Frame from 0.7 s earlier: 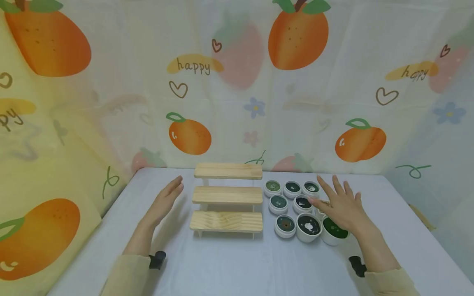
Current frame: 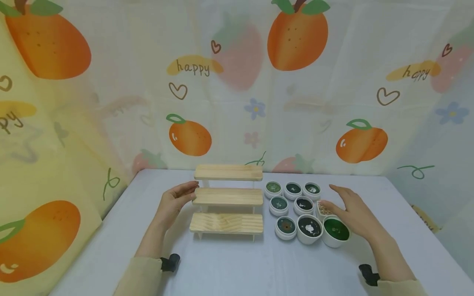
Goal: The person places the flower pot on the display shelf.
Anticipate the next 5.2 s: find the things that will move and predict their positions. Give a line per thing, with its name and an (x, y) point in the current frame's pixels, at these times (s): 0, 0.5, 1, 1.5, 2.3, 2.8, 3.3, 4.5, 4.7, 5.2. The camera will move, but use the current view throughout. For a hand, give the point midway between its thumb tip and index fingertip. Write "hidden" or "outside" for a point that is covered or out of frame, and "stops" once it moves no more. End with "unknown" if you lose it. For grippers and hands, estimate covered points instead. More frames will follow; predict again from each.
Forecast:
white pot with bright green filling: (335, 232) (335, 232) (335, 231) (336, 231) (338, 232) (340, 223) (333, 204) (274, 166) (266, 161) (242, 158)
right hand: (321, 193) (324, 198) (329, 219) (328, 226) (329, 227) (331, 218) (324, 200) (267, 162) (258, 158) (234, 154)

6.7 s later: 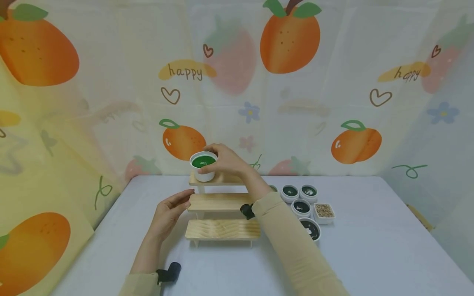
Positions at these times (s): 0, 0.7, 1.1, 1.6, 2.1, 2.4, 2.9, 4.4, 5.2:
right hand: (197, 160) (197, 160) (201, 158) (213, 155) (228, 156) (237, 158) (251, 164) (290, 203) (300, 218)

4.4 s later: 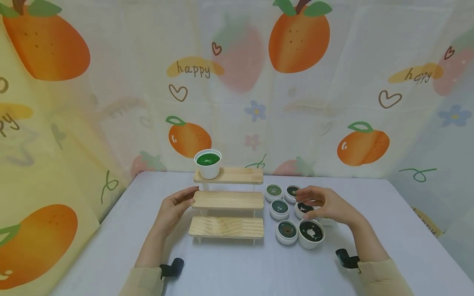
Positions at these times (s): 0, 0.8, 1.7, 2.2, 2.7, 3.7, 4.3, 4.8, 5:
white pot with dark filling and white patch: (311, 234) (311, 234) (312, 232) (311, 233) (311, 232) (312, 226) (305, 220) (301, 208) (296, 205)
right hand: (294, 204) (304, 219) (305, 226) (306, 229) (306, 228) (307, 220) (303, 212) (296, 201) (292, 196)

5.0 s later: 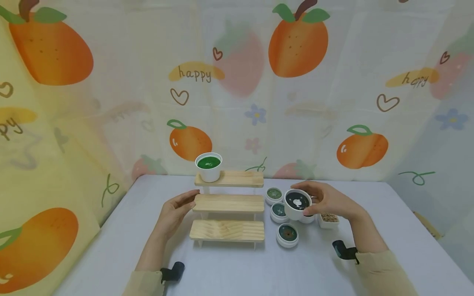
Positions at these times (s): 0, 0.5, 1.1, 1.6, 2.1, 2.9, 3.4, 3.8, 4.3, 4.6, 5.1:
white pot with dark filling and white patch: (298, 204) (285, 190) (269, 185) (257, 180) (249, 173) (238, 168) stops
right hand: (292, 199) (279, 186) (265, 180) (253, 175) (245, 168) (234, 162) (231, 161) (230, 161) (230, 161) (231, 161) (237, 160)

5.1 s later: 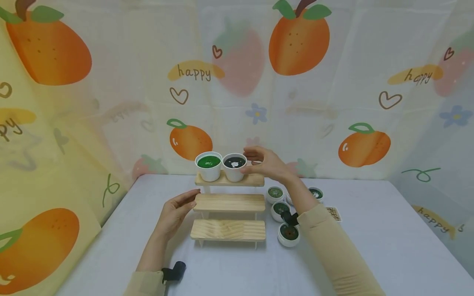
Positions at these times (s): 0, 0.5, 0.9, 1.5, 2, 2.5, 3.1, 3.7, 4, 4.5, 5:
right hand: (238, 159) (250, 160) (263, 166) (273, 183) (281, 198) (285, 213) (285, 222) (284, 227) stops

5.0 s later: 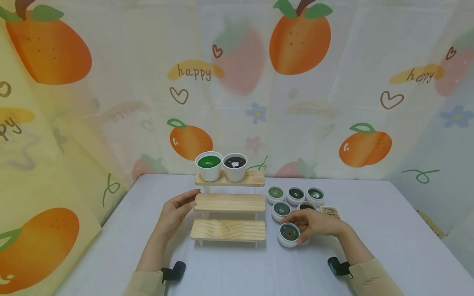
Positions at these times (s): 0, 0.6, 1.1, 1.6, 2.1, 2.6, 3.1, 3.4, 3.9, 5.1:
small round white pot with teal filling and brown spot: (289, 234) (289, 233) (288, 227) (287, 211) (284, 192) (280, 177) (270, 170) (265, 169) (261, 169) (258, 170)
right hand: (284, 231) (283, 229) (283, 224) (282, 208) (279, 189) (275, 175) (265, 167) (260, 167) (256, 166) (254, 167)

